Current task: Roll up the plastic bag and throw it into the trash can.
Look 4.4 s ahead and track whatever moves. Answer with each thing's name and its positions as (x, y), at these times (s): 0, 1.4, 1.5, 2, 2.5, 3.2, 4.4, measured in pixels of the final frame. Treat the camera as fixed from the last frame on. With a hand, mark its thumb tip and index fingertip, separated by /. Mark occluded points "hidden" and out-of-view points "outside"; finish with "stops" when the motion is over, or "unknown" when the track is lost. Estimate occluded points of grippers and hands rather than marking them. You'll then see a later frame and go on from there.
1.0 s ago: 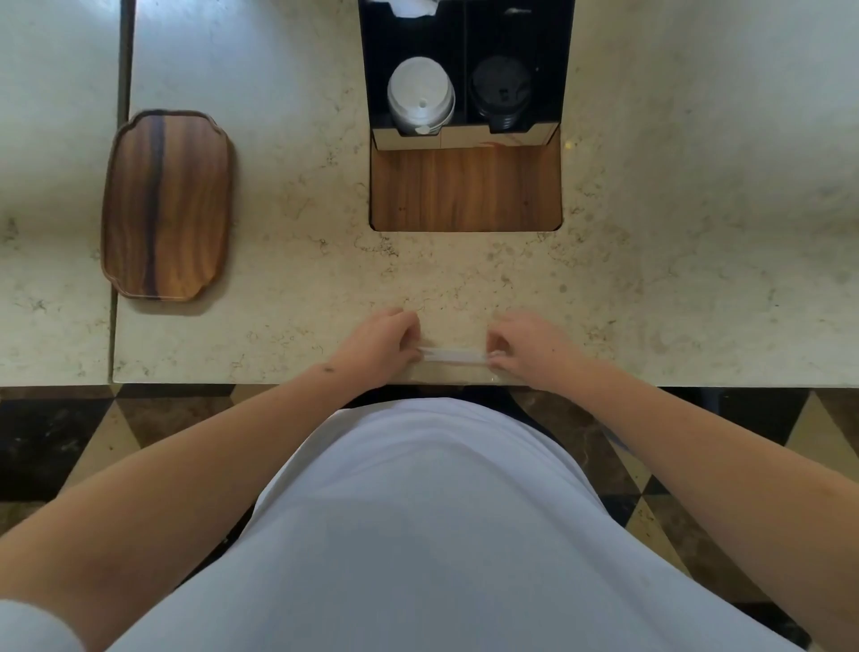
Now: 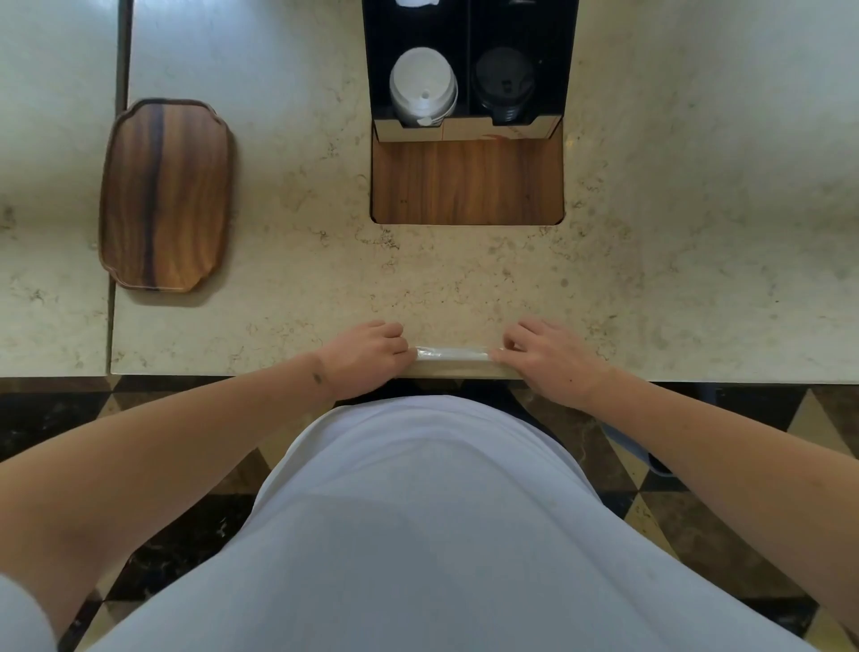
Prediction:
rolled translucent plastic bag: (452, 355) (478, 283) (494, 293) (607, 351) outside outside (735, 427)
left hand: (398, 358)/(404, 358) (475, 277)/(476, 284) (487, 280)/(490, 284) (596, 331)/(598, 337) outside/(838, 476) outside (837, 379)/outside
right hand: (518, 366)/(498, 352) (481, 288)/(482, 301) (498, 293)/(503, 313) (613, 358)/(610, 371) outside outside (743, 445)/(726, 444)

